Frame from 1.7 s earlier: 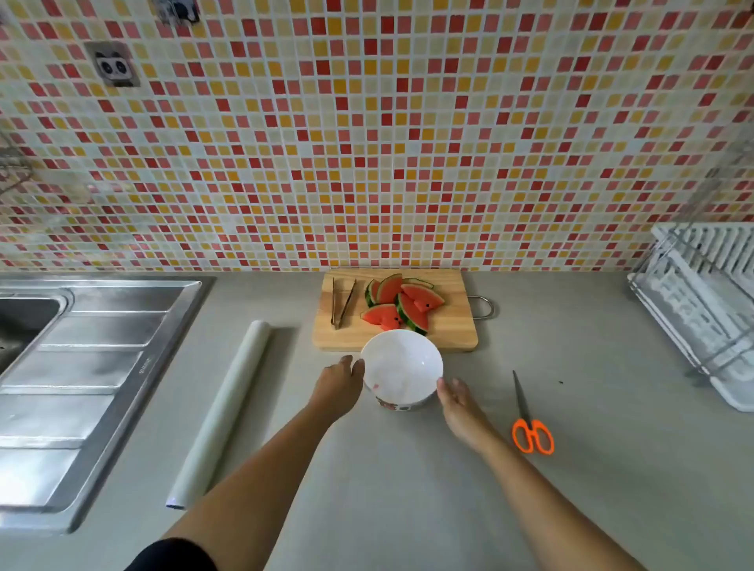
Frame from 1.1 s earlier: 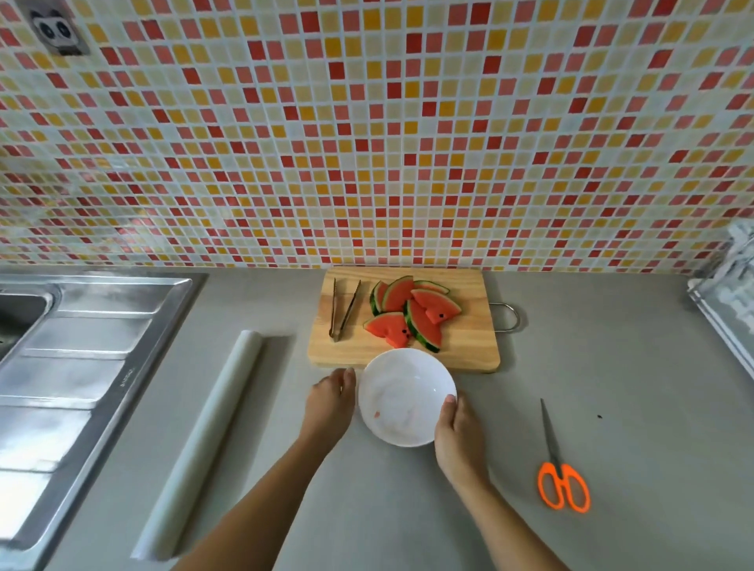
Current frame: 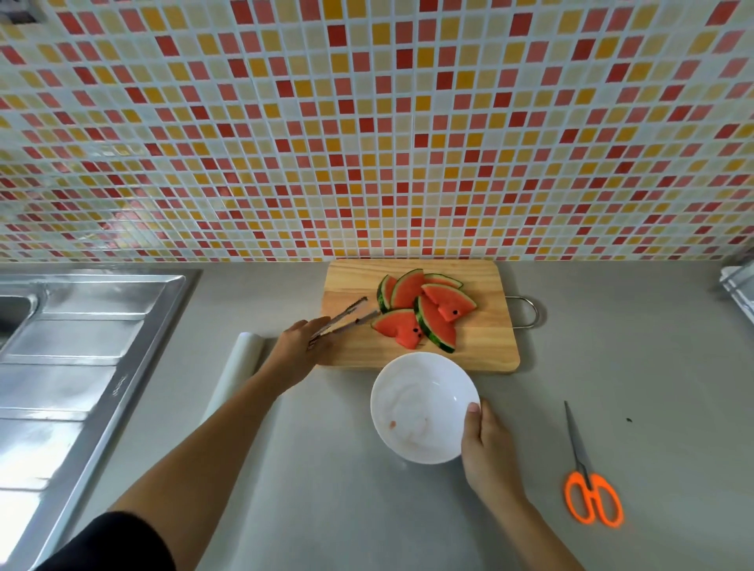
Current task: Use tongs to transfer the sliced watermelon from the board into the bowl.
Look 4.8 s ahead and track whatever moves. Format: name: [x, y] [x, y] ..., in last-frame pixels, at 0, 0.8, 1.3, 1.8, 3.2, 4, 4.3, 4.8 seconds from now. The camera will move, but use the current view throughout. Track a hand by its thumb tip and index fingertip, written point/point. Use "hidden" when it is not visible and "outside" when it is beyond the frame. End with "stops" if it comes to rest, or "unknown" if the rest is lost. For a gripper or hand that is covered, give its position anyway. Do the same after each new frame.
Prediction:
metal tongs: [345, 320] [354, 339] [364, 334] [357, 331] [381, 403] [397, 429] [392, 423] [385, 327]
notched watermelon slice with seeds: [399, 326] [399, 326] [401, 329] [393, 328] [427, 413] [428, 427] [437, 428] [437, 428]
left hand: [331, 335]/[328, 319] [340, 352]/[342, 333] [350, 345]/[353, 327] [337, 348]/[335, 330] [363, 412]/[368, 384] [364, 445]/[388, 406] [369, 442]/[386, 403] [376, 335]/[367, 348]
right hand: [472, 404]/[458, 403] [473, 405]/[460, 402] [472, 405]/[459, 401] [472, 406]/[460, 404] [481, 404]/[457, 415] [477, 401]/[458, 411] [477, 402]/[462, 417] [486, 400]/[474, 425]

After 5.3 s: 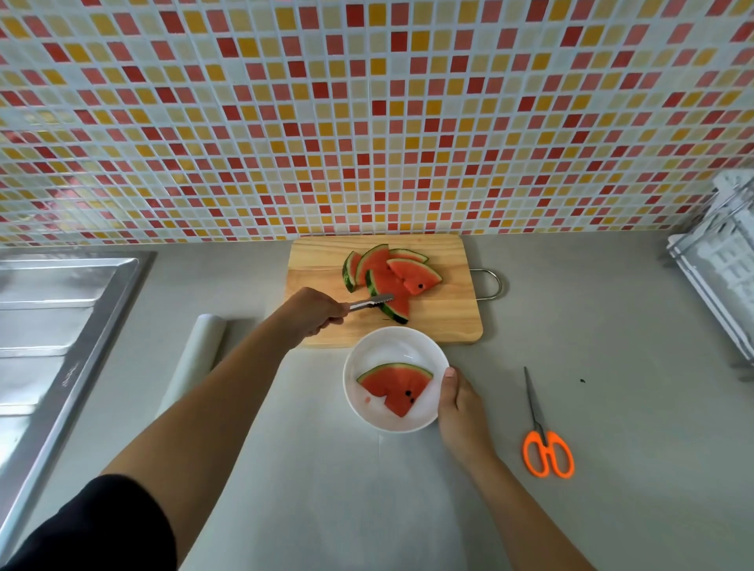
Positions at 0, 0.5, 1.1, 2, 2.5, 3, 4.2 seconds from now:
metal tongs: [359, 305] [347, 348] [375, 343] [339, 364] [337, 306] [349, 285] [338, 328]
long watermelon slice: [389, 294] [386, 351] [400, 378] [384, 376] stops
triangular watermelon slice: [372, 260] [372, 260] [372, 260] [372, 260] [372, 260] [372, 265] [394, 355]
left hand: [348, 310]/[342, 322] [322, 339]/[325, 348] [368, 329]/[351, 324] [312, 384]/[317, 349] [327, 311]/[322, 325] [343, 290]/[339, 309] [328, 331]/[319, 326]

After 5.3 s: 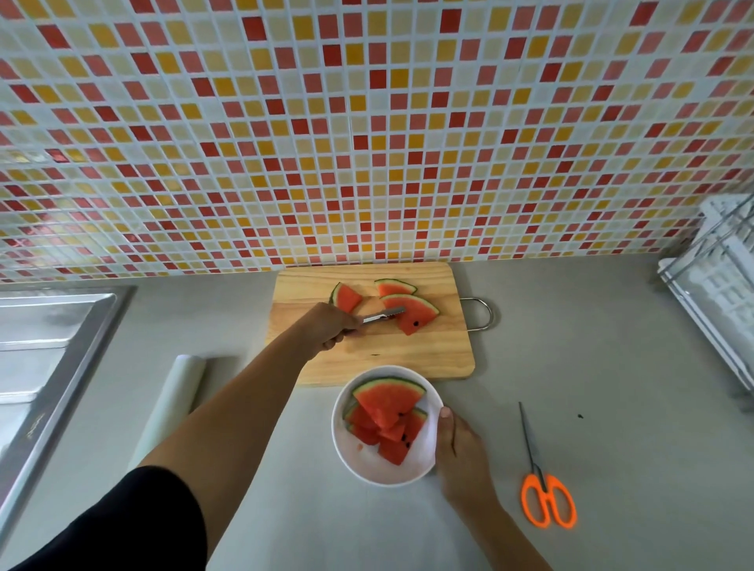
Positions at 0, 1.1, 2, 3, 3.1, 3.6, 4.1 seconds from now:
metal tongs: [373, 318] [367, 408] [368, 399] [383, 418] [367, 383] [320, 333] [318, 324]
wide watermelon slice with seed: [411, 312] [402, 422] [400, 422] [408, 442] stops
left hand: [360, 323]/[356, 336] [355, 400]/[359, 396] [354, 385]/[355, 386] [365, 408]/[374, 402] [349, 385]/[358, 379] [318, 346]/[304, 342] [306, 338]/[307, 335]
right hand: [444, 413]/[430, 437] [441, 404]/[418, 418] [438, 407]/[422, 419] [443, 407]/[420, 420] [443, 408]/[419, 420] [446, 406]/[425, 417] [447, 406]/[426, 422]

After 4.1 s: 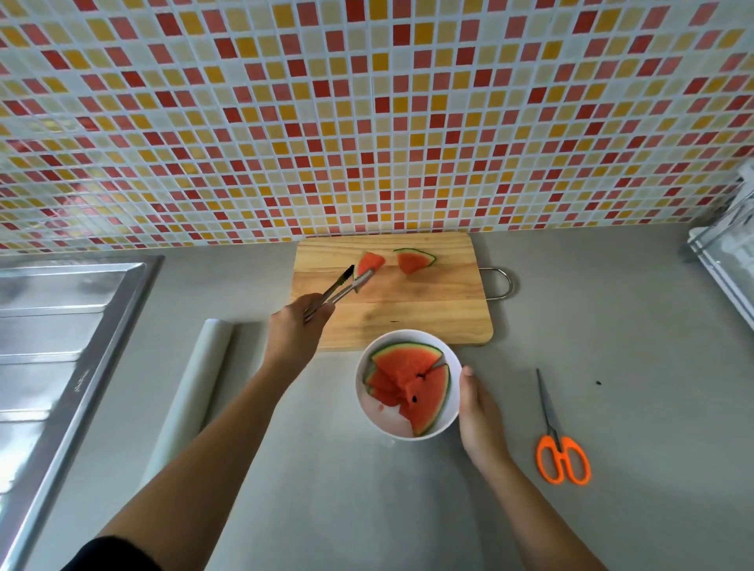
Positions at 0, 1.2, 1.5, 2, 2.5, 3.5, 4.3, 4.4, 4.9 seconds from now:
metal tongs: [339, 290] [341, 356] [346, 373] [373, 277] [373, 276] [372, 277] [377, 288] [375, 287] [369, 276]
thick-rinded watermelon wedge: [369, 265] [394, 406] stops
small watermelon wedge: [413, 259] [413, 259] [413, 259] [413, 259] [418, 265] [417, 281] [413, 281] [413, 285] [411, 287]
left hand: [328, 303]/[328, 300] [312, 352]/[336, 325] [329, 376]/[342, 352] [366, 289]/[359, 290] [359, 286]/[360, 278] [359, 286]/[360, 273] [366, 294]/[367, 283] [364, 293]/[365, 285] [364, 282]/[359, 283]

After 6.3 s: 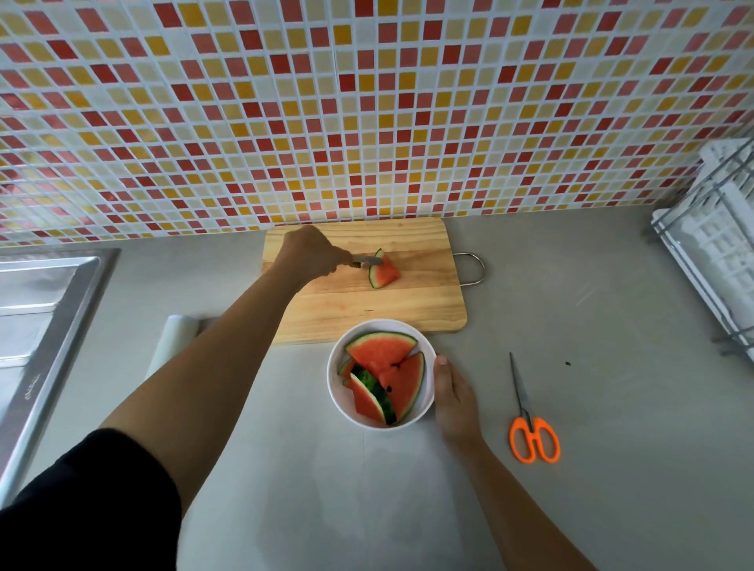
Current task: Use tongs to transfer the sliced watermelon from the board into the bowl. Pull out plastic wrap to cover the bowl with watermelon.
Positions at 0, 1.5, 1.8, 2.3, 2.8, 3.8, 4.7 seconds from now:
metal tongs: [356, 260] [366, 264] [360, 262] [362, 297] [390, 397] [302, 271] [301, 272]
small watermelon wedge: [382, 271] [383, 268] [380, 266] [394, 294] [414, 374] [415, 390] [415, 390]
left hand: [354, 252]/[336, 262] [365, 258]/[339, 272] [355, 256]/[337, 269] [333, 297]/[334, 306] [381, 397]/[377, 369] [303, 279]/[285, 282] [326, 360]/[334, 397]

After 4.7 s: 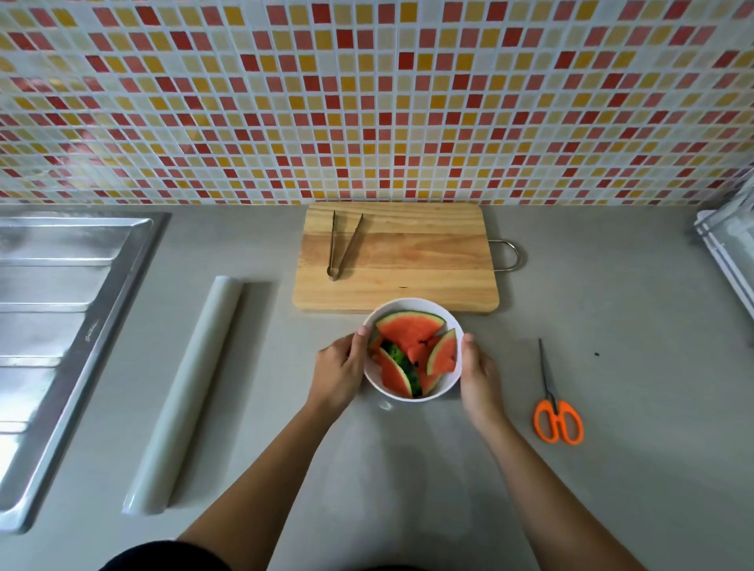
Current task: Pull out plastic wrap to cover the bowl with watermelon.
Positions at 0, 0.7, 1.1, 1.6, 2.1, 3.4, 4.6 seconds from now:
white bowl: [412, 350] [403, 386] stops
roll of plastic wrap: [186, 390] [186, 390] [186, 390] [194, 380] [189, 388] [343, 345] [369, 423]
left hand: [363, 327]/[367, 364] [317, 371]/[328, 383] [178, 392]/[171, 442] [173, 372]/[177, 391] [188, 389]/[192, 403] [330, 386]/[327, 349] [378, 471]/[359, 435]
right hand: [467, 337]/[447, 359] [464, 364]/[449, 359] [295, 424]/[295, 395] [270, 462]/[284, 409] [273, 458]/[284, 408] [377, 399]/[356, 411] [412, 355]/[408, 362]

